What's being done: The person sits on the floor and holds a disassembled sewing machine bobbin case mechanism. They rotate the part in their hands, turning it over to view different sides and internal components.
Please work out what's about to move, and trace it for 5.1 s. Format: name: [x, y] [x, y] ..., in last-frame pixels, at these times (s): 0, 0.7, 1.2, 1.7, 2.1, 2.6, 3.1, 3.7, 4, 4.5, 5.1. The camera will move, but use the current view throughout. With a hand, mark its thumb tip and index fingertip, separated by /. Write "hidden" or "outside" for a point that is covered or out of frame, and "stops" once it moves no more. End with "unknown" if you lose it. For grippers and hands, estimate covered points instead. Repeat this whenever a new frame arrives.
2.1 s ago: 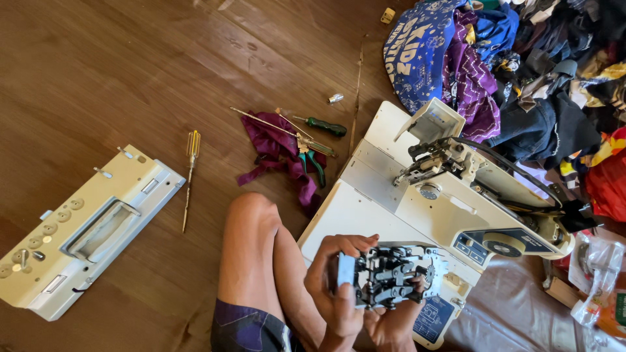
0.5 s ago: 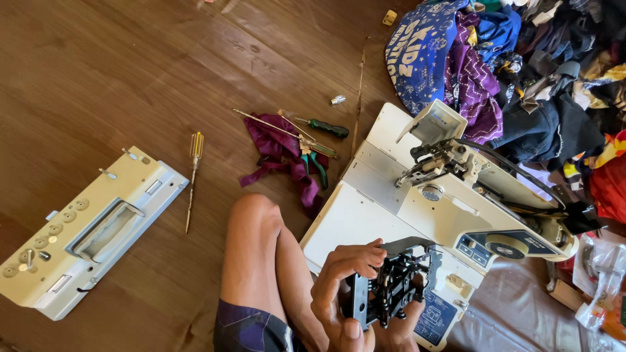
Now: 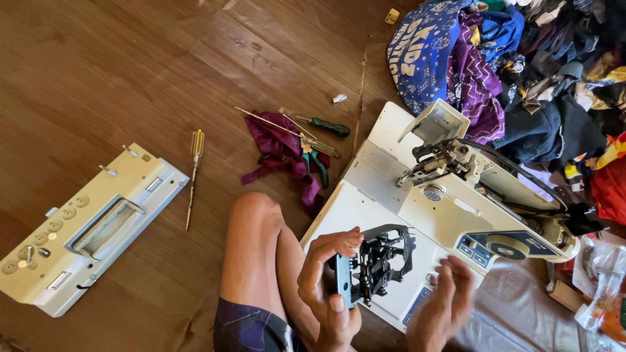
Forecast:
black metal sewing machine mechanism: [375, 265] [380, 267] [376, 269] [382, 273] [370, 266] [363, 258] [371, 262] [375, 256] [378, 258] [380, 259] [379, 270]
left hand: [335, 296]/[354, 256] [340, 304]/[365, 261] [337, 301]/[358, 256] [338, 322]/[368, 270] [345, 309]/[364, 260] [317, 286]/[343, 246] [277, 253]/[318, 233] [286, 238]/[318, 225] [291, 238]/[324, 225] [308, 251]/[336, 237] [332, 282]/[356, 252]
right hand: [436, 269]/[441, 260] [383, 274]/[381, 266] [374, 292]/[381, 273] [379, 301]/[389, 272] [380, 294]/[389, 254] [406, 240]/[370, 248] [403, 276]/[388, 280] [414, 271]/[411, 298] [417, 276]/[407, 304] [407, 267]/[401, 296] [392, 275]/[389, 287]

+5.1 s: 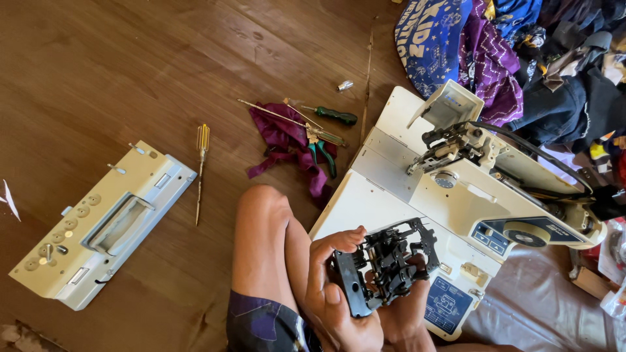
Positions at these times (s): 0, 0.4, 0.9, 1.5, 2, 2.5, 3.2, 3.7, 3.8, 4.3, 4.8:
black metal sewing machine mechanism: [385, 266] [384, 258] [384, 257] [400, 259] [452, 264] [477, 283] [508, 286] [524, 280] [527, 279] [522, 265] [532, 266]
left hand: [329, 285]/[357, 251] [301, 259]/[335, 237] [292, 248]/[329, 232] [321, 243]/[352, 230] [379, 224]/[414, 214] [410, 251]/[396, 243] [498, 290]/[485, 277] [490, 314]/[489, 284] [494, 318]/[488, 283] [515, 308]/[487, 278] [541, 315]/[509, 279]
right hand: [401, 268]/[398, 281] [411, 261]/[397, 275] [447, 259]/[413, 234] [471, 260]/[431, 229] [519, 271]/[501, 244] [571, 295]/[531, 264] [540, 243]/[510, 237] [568, 206]/[524, 216] [564, 201]/[519, 212] [529, 186]/[493, 205] [527, 184]/[489, 205]

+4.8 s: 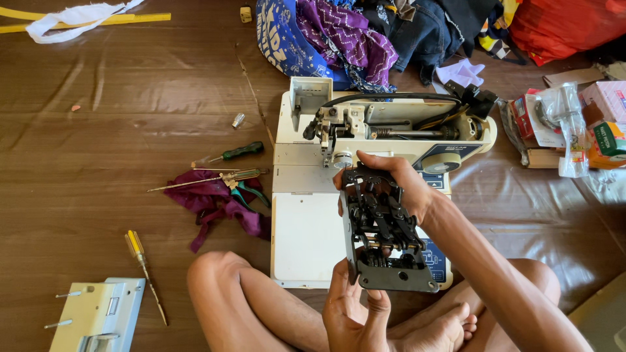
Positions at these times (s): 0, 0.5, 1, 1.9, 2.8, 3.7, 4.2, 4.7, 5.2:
black metal sewing machine mechanism: [384, 229] [385, 230] [378, 230] [362, 251] [353, 273] [350, 291] [354, 291] [339, 258] [330, 265]
left hand: [379, 284]/[373, 252] [380, 284]/[374, 253] [365, 274]/[355, 251] [318, 269]/[303, 244] [379, 311]/[314, 259] [356, 335]/[330, 288] [366, 337]/[328, 288] [340, 306]/[280, 256] [304, 317]/[266, 253]
right hand: [357, 153]/[339, 188] [358, 155]/[339, 190] [367, 152]/[344, 182] [448, 222]/[401, 204] [431, 249]/[419, 204] [367, 328]/[359, 285] [375, 347]/[370, 275] [416, 226]/[385, 246] [396, 261]/[380, 284]

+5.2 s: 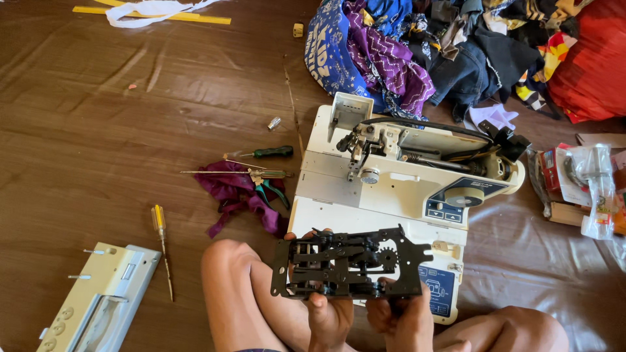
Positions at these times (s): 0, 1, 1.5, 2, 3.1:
black metal sewing machine mechanism: [348, 264] [357, 266] [364, 273] [363, 272] [355, 268]
left hand: [325, 299]/[295, 239] [328, 304]/[290, 242] [355, 309]/[300, 253] [358, 312]/[299, 256] [341, 291]/[315, 245]
right hand: [408, 276]/[390, 295] [416, 269]/[403, 307] [396, 284]/[409, 275] [411, 259]/[398, 268] [398, 263]/[399, 298]

